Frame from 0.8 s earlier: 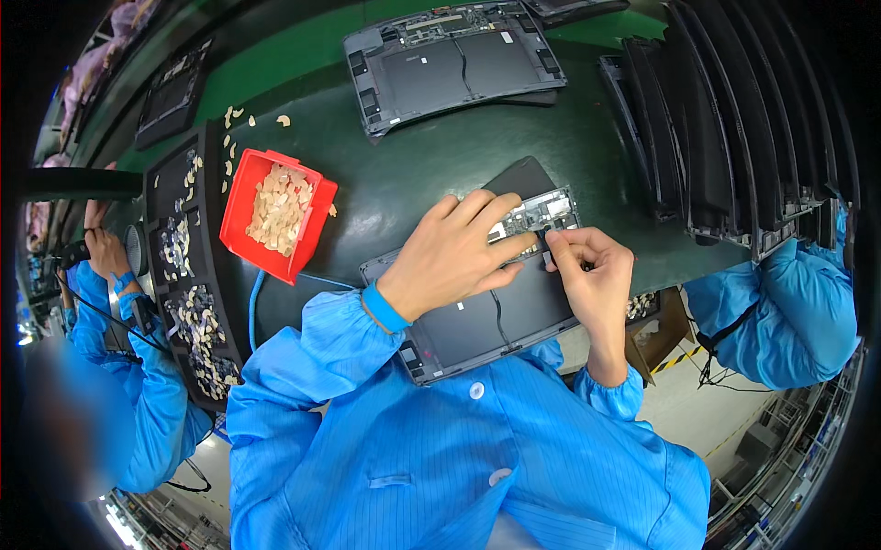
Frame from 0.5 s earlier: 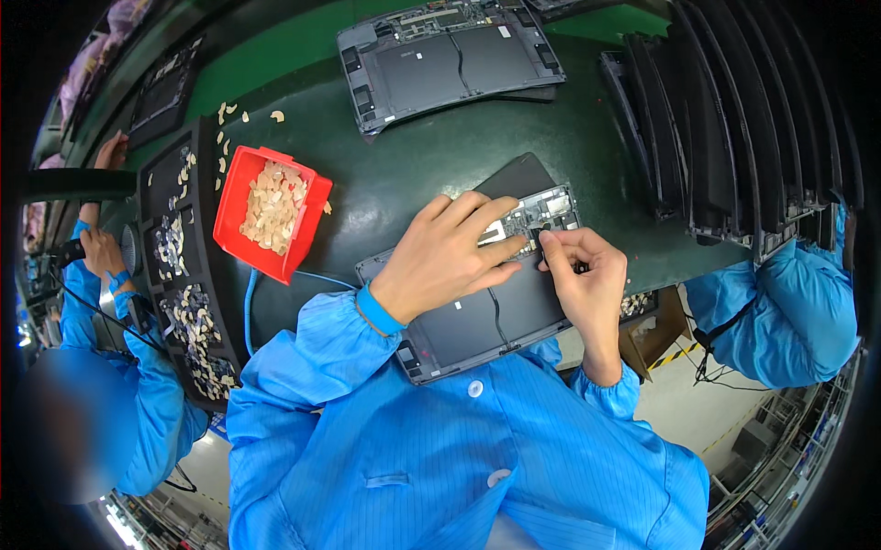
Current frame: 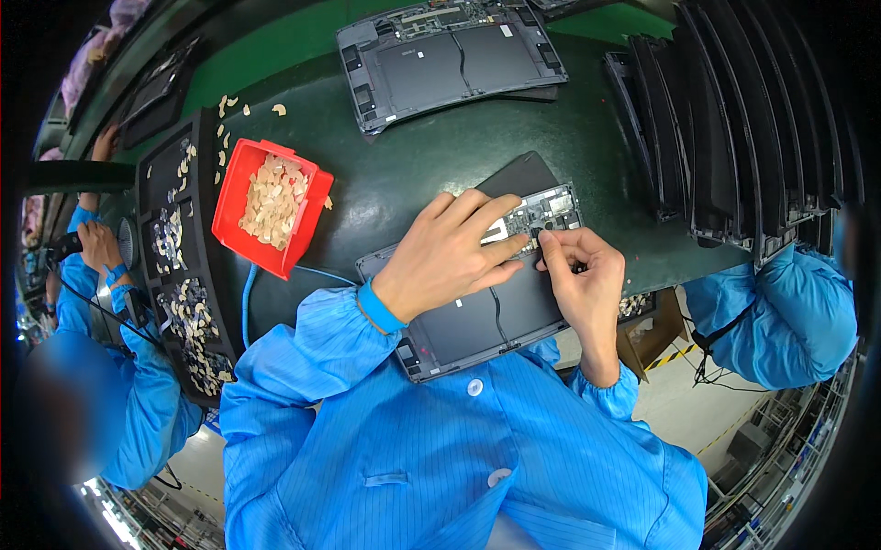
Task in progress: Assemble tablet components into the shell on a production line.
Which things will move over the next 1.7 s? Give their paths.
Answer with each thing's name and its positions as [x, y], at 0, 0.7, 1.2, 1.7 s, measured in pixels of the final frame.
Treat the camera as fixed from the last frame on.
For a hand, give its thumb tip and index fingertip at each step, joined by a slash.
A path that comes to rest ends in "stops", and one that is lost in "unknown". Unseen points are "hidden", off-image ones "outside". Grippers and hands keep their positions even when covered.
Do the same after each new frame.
right hand: [545, 237]/[545, 240] [545, 237]/[544, 237] [547, 235]/[543, 236] [577, 242]/[585, 236]

